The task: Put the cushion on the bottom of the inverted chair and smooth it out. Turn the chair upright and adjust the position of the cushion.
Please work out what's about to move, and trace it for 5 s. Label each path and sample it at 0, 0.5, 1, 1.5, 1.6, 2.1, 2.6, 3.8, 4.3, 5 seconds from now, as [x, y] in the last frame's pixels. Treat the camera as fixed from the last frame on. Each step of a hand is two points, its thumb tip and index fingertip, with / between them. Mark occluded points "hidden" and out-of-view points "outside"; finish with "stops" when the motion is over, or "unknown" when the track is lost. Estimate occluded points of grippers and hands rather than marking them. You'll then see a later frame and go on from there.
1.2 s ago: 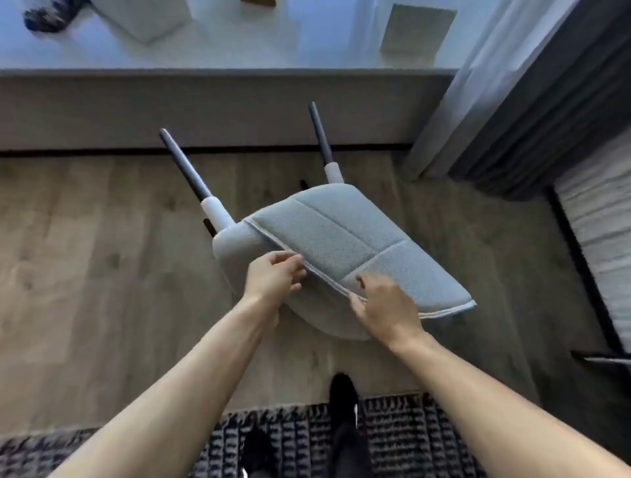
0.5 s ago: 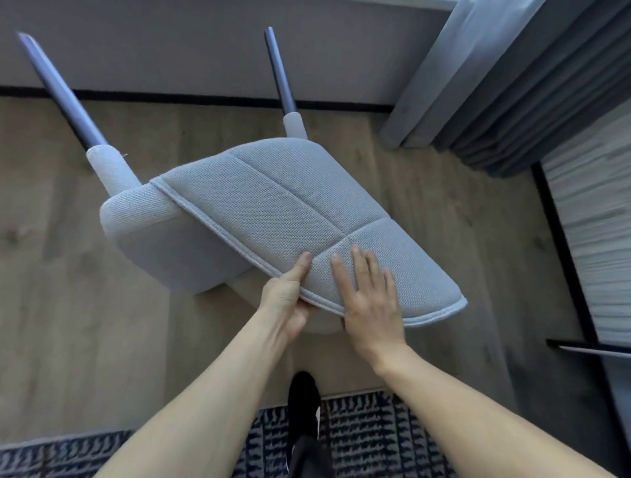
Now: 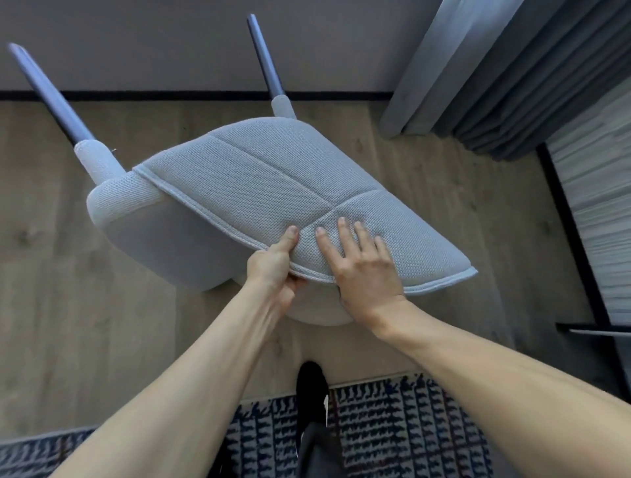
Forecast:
light gray upholstered chair: [276, 217] [288, 217] [215, 147] [251, 171] [262, 170] [308, 196] [405, 263] [292, 133] [300, 41] [261, 86]
left hand: [304, 232]/[306, 237] [252, 122]/[274, 120] [262, 97]/[313, 124] [236, 60]/[244, 48] [237, 69]/[252, 67] [241, 92]/[252, 98] [222, 30]/[253, 27] [506, 285]/[467, 184] [420, 226]/[438, 159] [222, 267]/[232, 282]
right hand: [345, 261]/[329, 239] [333, 151]/[311, 133] [235, 47]/[230, 2] [284, 98]/[259, 64] [371, 137]/[316, 53] [562, 174]/[524, 125] outside outside outside [384, 168]/[401, 195]

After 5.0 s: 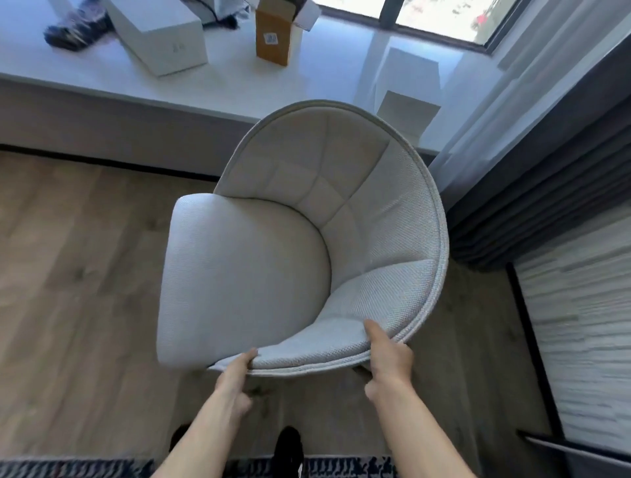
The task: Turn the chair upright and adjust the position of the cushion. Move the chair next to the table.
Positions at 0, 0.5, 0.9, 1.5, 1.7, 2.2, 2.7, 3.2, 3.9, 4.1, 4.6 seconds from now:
light gray upholstered chair: [306, 251] [296, 252] [293, 243] [228, 218] [175, 214] outside outside outside outside outside outside
left hand: [262, 348]/[263, 356] [257, 354]/[264, 356] [249, 346]/[249, 350] [180, 328]/[190, 332] [131, 325]/[148, 337] outside outside outside outside outside outside
right hand: [362, 318]/[371, 327] [353, 325]/[362, 326] [346, 318]/[348, 315] [267, 282]/[270, 284] [210, 270]/[216, 280] [16, 240]/[31, 235] outside outside outside outside outside

